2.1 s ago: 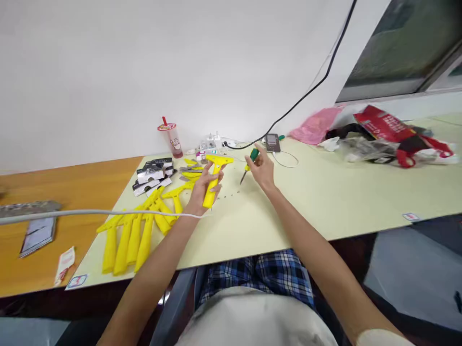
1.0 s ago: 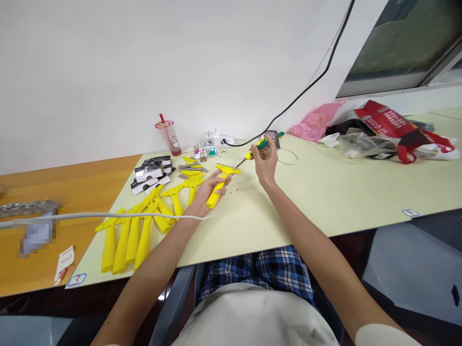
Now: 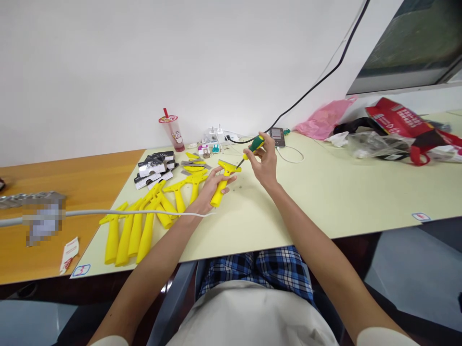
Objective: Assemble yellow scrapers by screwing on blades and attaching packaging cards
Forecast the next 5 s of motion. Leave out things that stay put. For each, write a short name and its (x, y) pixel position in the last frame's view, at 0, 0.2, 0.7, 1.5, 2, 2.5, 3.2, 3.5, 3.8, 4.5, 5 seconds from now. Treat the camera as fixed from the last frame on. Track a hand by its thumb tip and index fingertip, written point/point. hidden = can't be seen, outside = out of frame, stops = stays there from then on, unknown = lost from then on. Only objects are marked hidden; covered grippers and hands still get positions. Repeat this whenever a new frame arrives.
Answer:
right hand: (247, 151)/(257, 132) (246, 151)/(258, 129) (252, 148)/(269, 123) (250, 149)/(262, 128) (248, 151)/(261, 129) (249, 151)/(258, 129) (247, 152)/(259, 128) (248, 151)/(261, 128) (248, 151)/(258, 130) (246, 149)/(256, 133) (244, 152)/(254, 133)

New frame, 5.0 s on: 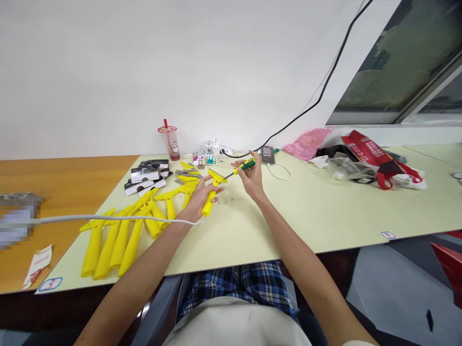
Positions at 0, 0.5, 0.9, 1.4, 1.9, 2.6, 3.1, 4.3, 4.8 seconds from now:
green and yellow screwdriver: (243, 167) (242, 169) (243, 167) (242, 165) (246, 163) (268, 157) (249, 178) hidden hidden
black and white packaging card: hidden hidden hidden hidden hidden hidden (152, 170) (154, 172) (186, 145)
left hand: (221, 187)/(214, 175) (220, 188)/(214, 175) (221, 188)/(216, 175) (221, 188)/(215, 175) (222, 185)/(216, 171) (221, 184)/(216, 164) (228, 189)/(225, 168) (164, 172)/(138, 166) (198, 163)/(171, 124)
right hand: (238, 167)/(248, 150) (234, 168)/(245, 152) (237, 165)/(246, 153) (237, 166)/(249, 150) (242, 165)/(257, 147) (261, 158)/(275, 142) (238, 166)/(238, 163) unknown

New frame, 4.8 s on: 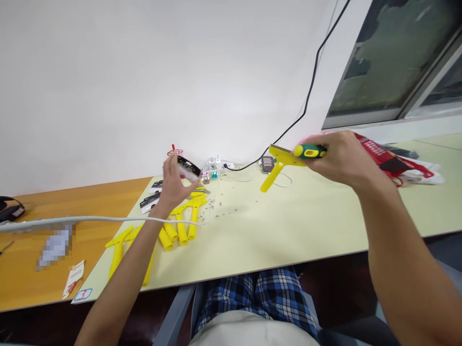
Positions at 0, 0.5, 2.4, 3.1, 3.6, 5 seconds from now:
green and yellow screwdriver: hidden (364, 81) (298, 107) (276, 178) (265, 213) (290, 232)
yellow scraper with blade: hidden (281, 125) (261, 142) (246, 177) (246, 187) (267, 198)
black and white packaging card: (188, 168) (255, 148) (252, 153) (242, 143) (236, 164) (252, 178)
left hand: (201, 180)/(177, 151) (266, 170)/(240, 130) (262, 164)/(238, 132) (252, 150)/(240, 145) (236, 145)/(257, 145) (247, 164)/(261, 166)

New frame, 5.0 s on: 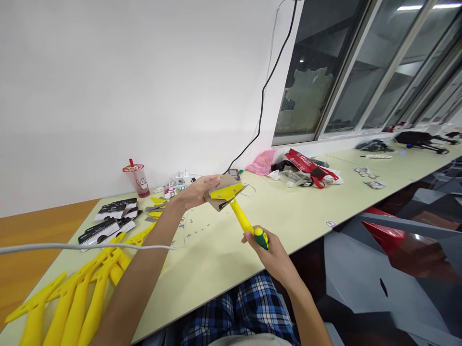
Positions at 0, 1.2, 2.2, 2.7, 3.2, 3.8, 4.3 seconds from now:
green and yellow screwdriver: (261, 237) (287, 227) (293, 226) (310, 244) (306, 233) (247, 234) (256, 218)
yellow scraper with blade: (238, 209) (261, 209) (270, 217) (282, 228) stops
black and white packaging card: (223, 191) (248, 209) (257, 205) (261, 209) stops
yellow scraper handle: (34, 322) (34, 322) (34, 322) (23, 340) (75, 258) (227, 225) (240, 219)
left hand: (218, 178)/(231, 179) (253, 223)/(259, 200) (189, 209)/(189, 205) (38, 326)/(1, 327) (64, 257)/(75, 253) (222, 227)/(226, 232) (182, 218)/(189, 215)
right hand: (245, 230)/(246, 239) (271, 218)/(273, 215) (285, 220)/(291, 217) (336, 233)/(308, 222) (296, 220)/(296, 220) (236, 231)/(231, 222) (246, 209)/(242, 205)

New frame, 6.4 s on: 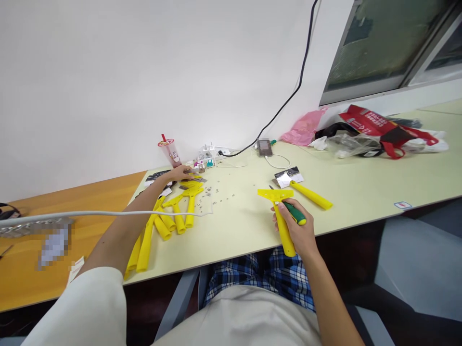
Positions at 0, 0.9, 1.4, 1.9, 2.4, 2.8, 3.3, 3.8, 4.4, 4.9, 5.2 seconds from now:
green and yellow screwdriver: (294, 211) (292, 198) (303, 183) (312, 186) (308, 184) (308, 184) (309, 186) (299, 185) (302, 185) stops
yellow scraper handle: (282, 219) (279, 207) (291, 202) (297, 204) (296, 205) (296, 204) (296, 206) (294, 205) (294, 207) (293, 210) (291, 209)
metal scraper blade: hidden (243, 141) (280, 168) (280, 151) (289, 158) (290, 158) (293, 165) (282, 172) (282, 177) (275, 179) (269, 179)
yellow blade clamp plate: hidden (247, 155) (283, 164) (287, 175) (283, 176) (284, 175) (283, 177) (278, 180) (277, 182) (263, 183) (250, 169)
left hand: (198, 177)/(193, 173) (246, 147)/(242, 156) (277, 168)/(272, 170) (275, 152)/(272, 157) (286, 155)/(282, 164) (286, 157)/(281, 164) (286, 163)/(286, 168) (279, 170)/(275, 174) (286, 183)/(278, 178) (273, 181)/(276, 173) (260, 169)/(260, 164)
right hand: (279, 204)/(279, 205) (278, 190)/(277, 191) (276, 177)/(284, 175) (280, 183)/(289, 182) (278, 184)/(285, 181) (279, 185)/(285, 179) (279, 186)/(285, 179) (275, 180)/(281, 189) (278, 177)/(278, 186) stops

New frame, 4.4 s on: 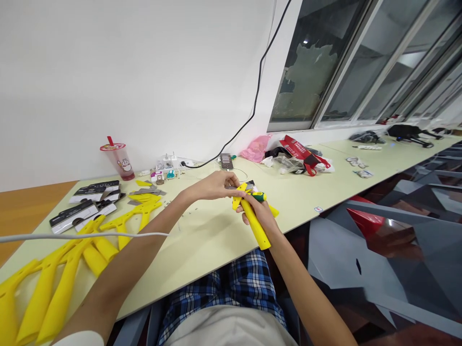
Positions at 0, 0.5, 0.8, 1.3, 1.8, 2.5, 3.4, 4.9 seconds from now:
yellow scraper handle: (253, 217) (252, 220) (250, 219) (244, 222) (246, 222) (248, 226) (247, 218) (252, 216)
metal scraper blade: (243, 190) (237, 191) (232, 192) (227, 196) (227, 196) (224, 201) hidden (249, 182)
yellow blade clamp plate: (239, 195) (226, 196) (214, 182) (211, 164) (220, 173) (227, 191) (240, 188) (246, 188)
left hand: (246, 195)/(240, 191) (236, 194)/(237, 186) (224, 182)/(224, 177) (210, 169)/(207, 161) (223, 161)/(221, 167) (236, 196)/(224, 192) (242, 189)/(245, 190) (248, 183)/(245, 186)

